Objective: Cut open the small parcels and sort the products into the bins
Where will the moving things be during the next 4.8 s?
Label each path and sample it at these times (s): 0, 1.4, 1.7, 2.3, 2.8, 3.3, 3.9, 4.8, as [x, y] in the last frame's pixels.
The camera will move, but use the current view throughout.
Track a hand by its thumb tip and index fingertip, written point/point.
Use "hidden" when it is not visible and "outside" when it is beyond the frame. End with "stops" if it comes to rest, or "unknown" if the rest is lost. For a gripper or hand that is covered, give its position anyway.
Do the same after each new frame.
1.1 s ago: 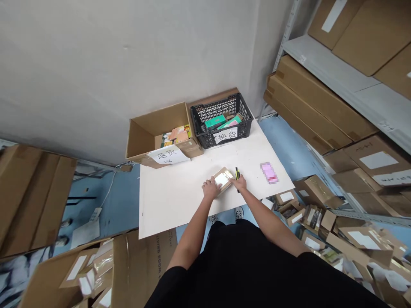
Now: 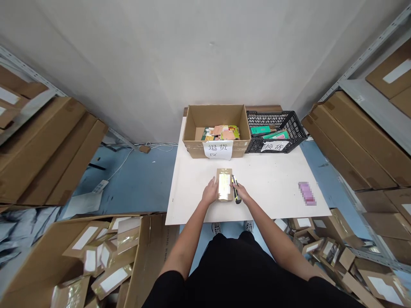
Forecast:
small taped cardboard parcel: [224, 184] [234, 184] [242, 185] [246, 187] [244, 187] [245, 187] [246, 187] [251, 187]
black and yellow utility knife: hidden [253, 210] [262, 190] [270, 195] [268, 199] [274, 204] [274, 205] [264, 195]
left hand: [216, 193]/[217, 179] [233, 195]/[232, 180] [248, 195]/[239, 184] [251, 193]/[244, 182] [249, 194]/[243, 185] [248, 194]/[242, 184] [249, 191]/[244, 184] [249, 197]/[256, 187]

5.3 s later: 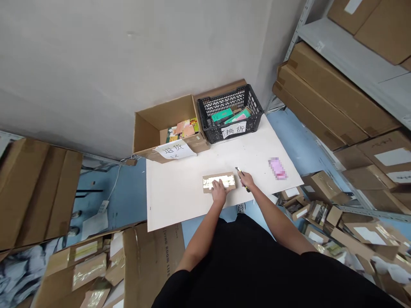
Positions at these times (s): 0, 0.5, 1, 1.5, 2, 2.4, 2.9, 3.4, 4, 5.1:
small taped cardboard parcel: [219, 182] [218, 181] [219, 180] [219, 180] [208, 181] [210, 182] [212, 183] [204, 183] [196, 189] [191, 191]
left hand: [229, 189]/[220, 178] [228, 186]/[219, 178] [220, 183]/[216, 175] [216, 183]/[209, 176] [198, 183]/[194, 181] [200, 187]/[199, 180] [211, 198]/[211, 199] [200, 201]/[203, 203] [192, 207]/[196, 207] [192, 207]/[194, 208]
right hand: [239, 170]/[240, 177] [235, 179]/[238, 187] [247, 179]/[248, 179] [223, 181]/[230, 175] [209, 178]/[218, 166] [219, 177]/[220, 171] [216, 180]/[212, 178] [205, 179]/[202, 169] [199, 202]/[190, 188] [194, 186]/[192, 178]

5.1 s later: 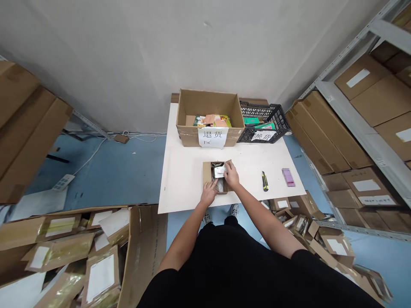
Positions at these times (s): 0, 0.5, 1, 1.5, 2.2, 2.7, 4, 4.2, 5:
small taped cardboard parcel: [217, 178] [216, 177] [215, 175] [213, 174] [212, 170] stops
green and white product box: [220, 172] [218, 172] [224, 168] [237, 169] [235, 164] [234, 165] [238, 165] [240, 164] [243, 166]
light blue bottle: hidden hidden hidden hidden hidden hidden [247, 157] [267, 145] [282, 138]
right hand: [226, 172]/[224, 164] [222, 177]/[218, 167] [233, 172]/[229, 161] [238, 171]/[241, 163] [242, 166]/[240, 166] [242, 165]/[242, 159] [250, 158]/[252, 152] [270, 141]/[274, 137] [292, 136]/[286, 124]

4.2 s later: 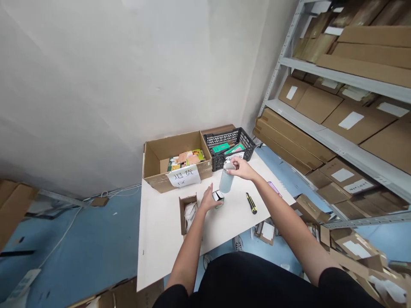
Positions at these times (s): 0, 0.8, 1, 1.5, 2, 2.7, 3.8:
light blue bottle: [227, 177] [236, 168] [239, 162] [236, 162] [232, 160] [229, 170] [220, 188]
left hand: [224, 198]/[213, 180] [243, 164]/[227, 149] [247, 158]/[223, 142] [241, 154]/[217, 141] [240, 157]/[215, 140] [233, 162]/[217, 149] [218, 187]/[216, 179]
right hand: [227, 173]/[231, 167] [242, 165]/[237, 154] [241, 175]/[242, 150] [238, 175]/[238, 152] [232, 176]/[237, 153] [229, 181]/[232, 158] [224, 193]/[224, 198]

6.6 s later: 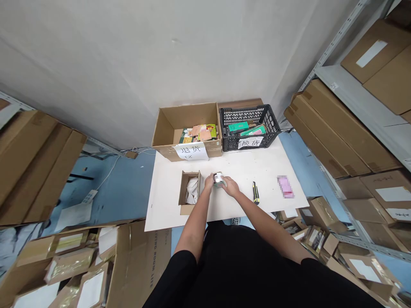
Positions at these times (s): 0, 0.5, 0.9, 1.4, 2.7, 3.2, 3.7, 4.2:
small taped cardboard parcel: [190, 191] [190, 191] [190, 191] [190, 191] [187, 192] [204, 183] [286, 175] [409, 288]
green and white product box: [218, 181] [219, 180] [219, 179] [219, 175] [238, 127] stops
right hand: [221, 186]/[220, 180] [227, 184]/[226, 177] [225, 182]/[223, 179] [223, 177]/[224, 172] [198, 189]/[194, 182] [217, 192]/[212, 183] [288, 195]/[290, 183] [393, 288]/outside

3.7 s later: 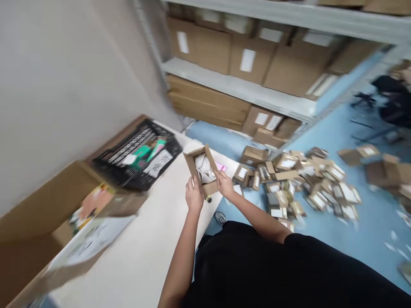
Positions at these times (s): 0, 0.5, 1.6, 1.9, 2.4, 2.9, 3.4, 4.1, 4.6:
small taped cardboard parcel: [204, 169] [296, 169] hidden hidden hidden hidden hidden hidden hidden
cardboard parcel with white label: outside outside outside outside outside outside outside [172, 235] [165, 230]
left hand: [201, 189]/[197, 176] [273, 171]/[276, 155] outside outside outside outside outside [167, 260]/[153, 249] [167, 243]/[152, 233]
right hand: [219, 181]/[212, 171] [293, 176]/[299, 167] outside outside outside outside outside [186, 234]/[172, 219] [195, 211]/[195, 203]

